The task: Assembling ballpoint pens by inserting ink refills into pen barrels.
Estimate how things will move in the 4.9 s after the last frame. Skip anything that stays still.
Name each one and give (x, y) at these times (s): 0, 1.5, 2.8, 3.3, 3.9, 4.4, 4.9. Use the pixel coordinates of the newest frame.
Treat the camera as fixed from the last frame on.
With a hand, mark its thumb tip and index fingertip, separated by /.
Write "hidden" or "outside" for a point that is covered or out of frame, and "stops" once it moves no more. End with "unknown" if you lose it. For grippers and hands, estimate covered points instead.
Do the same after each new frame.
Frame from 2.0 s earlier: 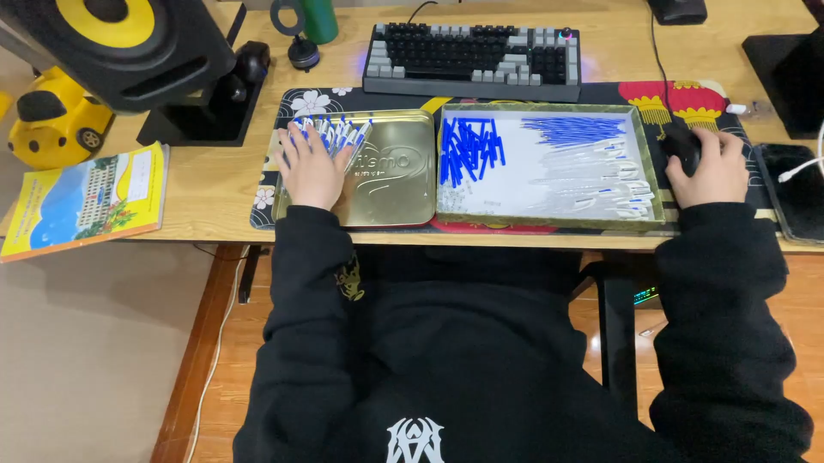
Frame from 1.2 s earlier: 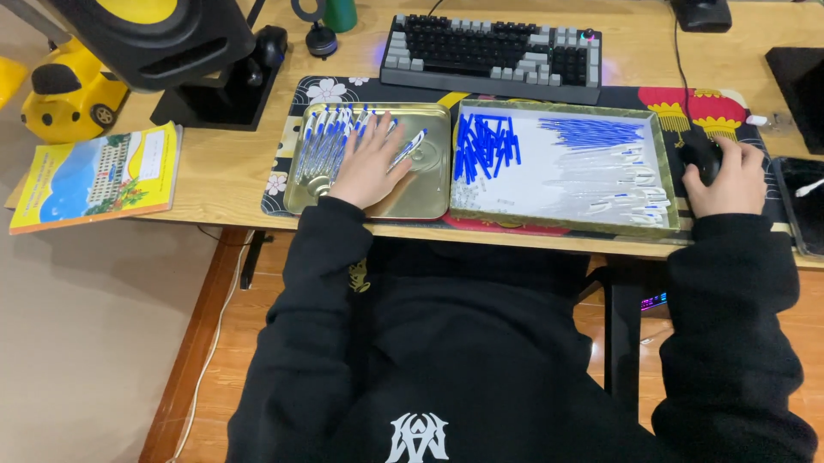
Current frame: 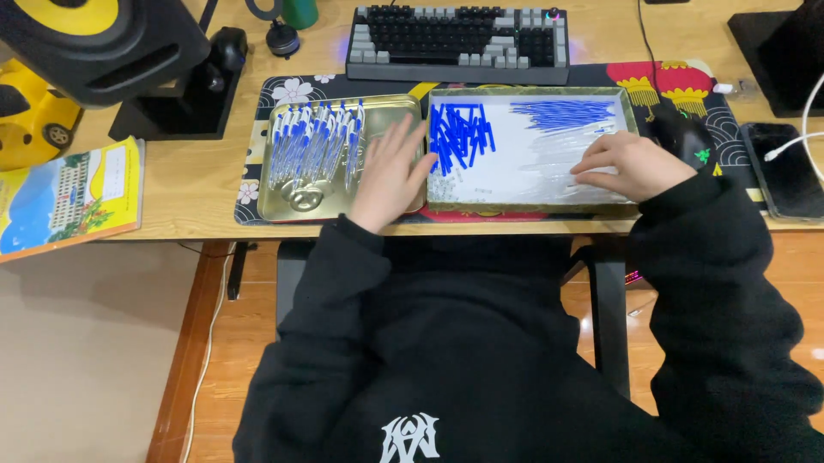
clear pen barrel with white clip: hidden (535, 157) (436, 188) (437, 191) (450, 204) (459, 200) (460, 200)
left hand: (434, 155)/(427, 122) (489, 183)/(500, 157) (442, 201)/(446, 175) (447, 201)/(446, 180) (462, 210)/(462, 190) stops
right hand: (583, 182)/(575, 174) (563, 171)/(562, 158) (473, 193)/(474, 188) (476, 176)/(469, 166) (475, 190)/(473, 179) (479, 187)/(478, 174) (487, 179)/(488, 166)

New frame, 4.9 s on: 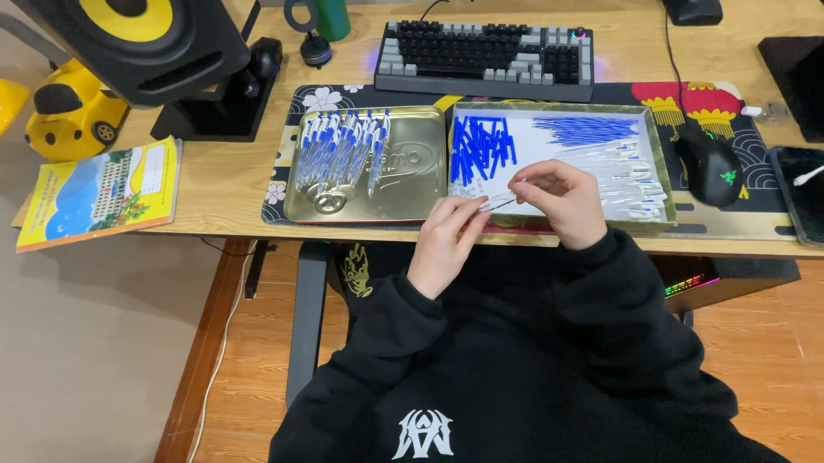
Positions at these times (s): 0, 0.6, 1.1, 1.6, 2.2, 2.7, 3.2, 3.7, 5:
clear pen barrel with white clip: (487, 206) (481, 205) (478, 205) (478, 205) (478, 205) (475, 201) (467, 200) (468, 200) (466, 208)
thin blue ink refill: hidden hidden hidden hidden hidden (645, 99) (575, 140) (522, 172) hidden
left hand: (484, 216)/(486, 200) (482, 214)/(482, 200) (484, 213)/(481, 201) (482, 214)/(479, 200) (481, 216)/(479, 201) (477, 212)/(475, 197) (473, 211)/(471, 194) (473, 210)/(472, 191) (473, 213)/(472, 201)
right hand: (514, 187)/(516, 175) (508, 192)/(509, 185) (506, 195)/(505, 186) (584, 134)/(595, 146) (584, 147)/(591, 134) (651, 93)/(633, 84) (563, 145)/(552, 142) (507, 180)/(503, 162) (537, 166)/(535, 155)

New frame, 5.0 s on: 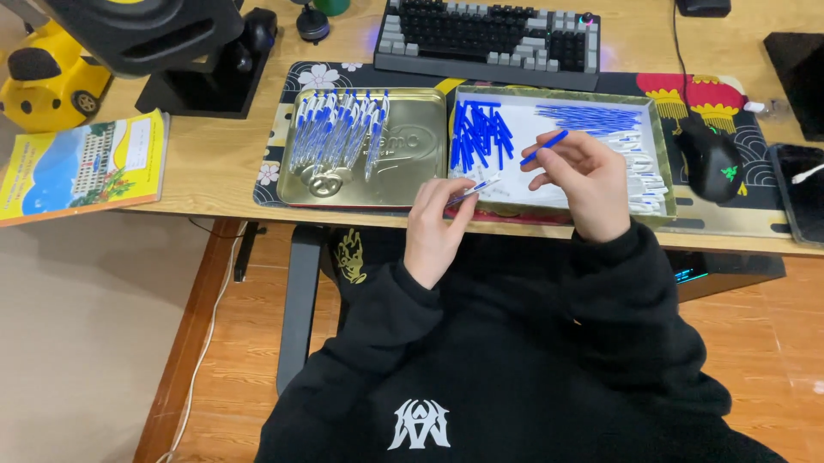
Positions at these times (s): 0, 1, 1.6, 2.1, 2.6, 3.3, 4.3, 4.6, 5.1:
clear pen barrel with white clip: (466, 193) (475, 191) (498, 202) (504, 203) (520, 217) (505, 216) (369, 127) (380, 137) (380, 137)
blue pen plunger: (545, 147) (513, 173) (526, 195) hidden hidden hidden hidden hidden hidden
black computer mouse: (711, 162) (711, 162) (711, 162) (711, 162) (711, 162) (711, 162) (678, 161) (714, 149) (714, 149)
left hand: (474, 198)/(473, 185) (475, 201)/(475, 185) (493, 211)/(499, 193) (497, 212)/(501, 195) (518, 224)/(522, 198) (510, 221)/(509, 205) (371, 147)/(380, 146) (420, 153)/(418, 147) (452, 171)/(451, 159)
right hand: (541, 151)/(539, 140) (507, 181)/(501, 165) (520, 197)/(519, 125) (542, 191)/(535, 123) (521, 203)/(524, 143) (548, 199)/(547, 140) (693, 142)/(693, 127) (673, 156)/(669, 154) (587, 116)/(590, 111)

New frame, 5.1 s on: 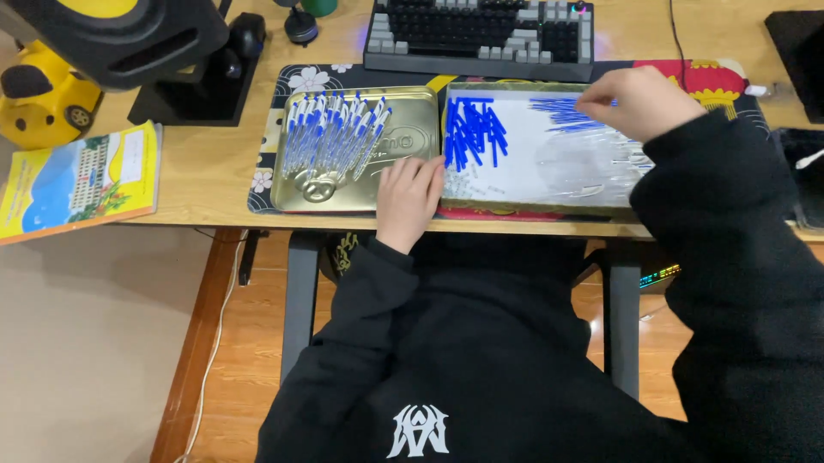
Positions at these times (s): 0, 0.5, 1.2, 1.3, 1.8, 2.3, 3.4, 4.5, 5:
clear pen barrel with white clip: hidden hidden (518, 145) (504, 140) (465, 174) (469, 197) (459, 190) (397, 158) (402, 157)
left hand: (443, 172)/(441, 160) (440, 172)/(441, 163) (503, 163)/(503, 126) (482, 162)/(482, 125) (459, 190)/(462, 166) (478, 205)/(469, 189) (464, 196)/(460, 181) (400, 172)/(399, 165) (405, 170)/(405, 168)
right hand: (579, 111)/(581, 105) (592, 131)/(592, 129) (502, 158)/(490, 157) (495, 148)/(478, 146) (502, 193)/(494, 190) (503, 185)/(496, 178) (493, 175)/(487, 154) (594, 113)/(596, 119) (593, 124)/(595, 119)

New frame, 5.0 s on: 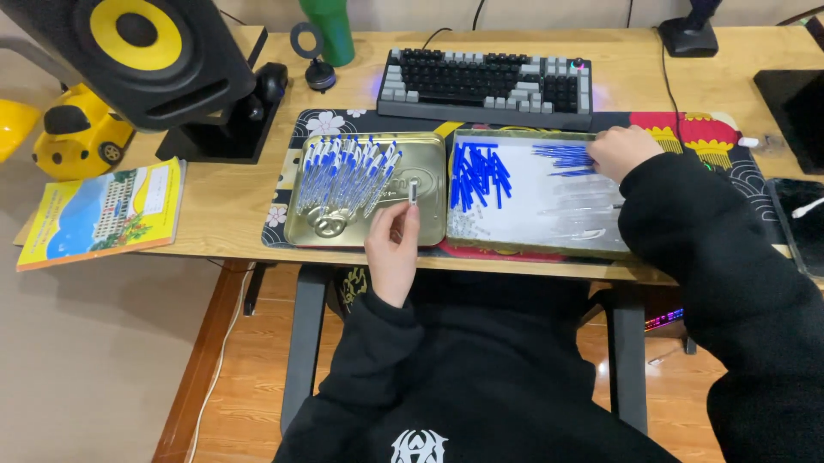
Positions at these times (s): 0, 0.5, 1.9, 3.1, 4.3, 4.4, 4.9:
clear pen barrel with white clip: (412, 197) (432, 212) (431, 238) (428, 227) (449, 257) (446, 259) (456, 265)
blue pen plunger: hidden hidden hidden hidden (499, 229) (512, 219) (506, 243)
left hand: (415, 209)/(414, 207) (436, 221)/(429, 215) (449, 231)/(439, 230) (428, 223)/(428, 217) (472, 248)/(480, 250) (462, 246)/(475, 246) (480, 252)/(482, 257)
right hand: (595, 167)/(597, 162) (600, 135)/(590, 127) (514, 179)/(510, 172) (502, 161)/(503, 160) (491, 225)/(479, 231) (503, 221)/(490, 219) (490, 251)/(486, 246)

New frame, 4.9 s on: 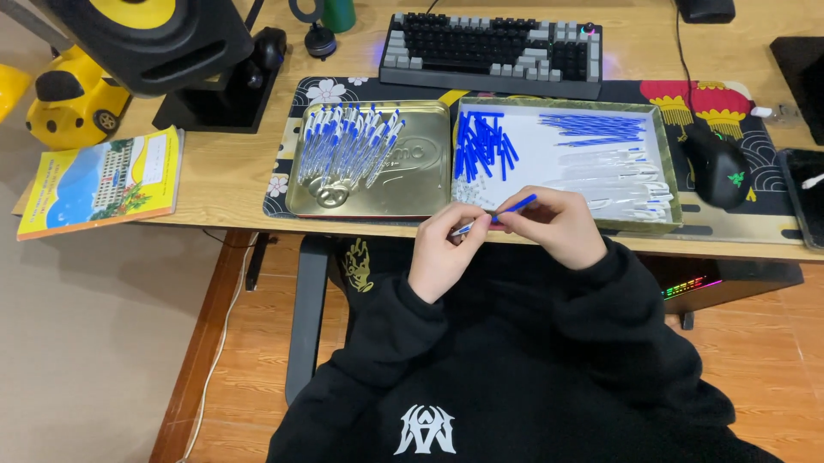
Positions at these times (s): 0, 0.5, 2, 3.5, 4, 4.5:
clear pen barrel with white clip: (463, 229) (473, 227) (453, 217) (450, 218) (447, 232) (442, 239)
blue pen plunger: (515, 207) (516, 205) (475, 195) (472, 195) (466, 222) (463, 235)
black computer mouse: (718, 168) (718, 168) (696, 156) (708, 159) (717, 153) (715, 154)
left hand: (488, 216)/(489, 221) (493, 223)/(496, 207) (468, 211)/(469, 200) (467, 212)/(462, 204) (480, 223)/(445, 245) (481, 235)/(440, 253)
right hand: (498, 215)/(494, 210) (498, 214)/(498, 211) (686, 164)/(697, 138) (696, 159)/(713, 140) (708, 158)/(728, 133) (708, 160)/(723, 138)

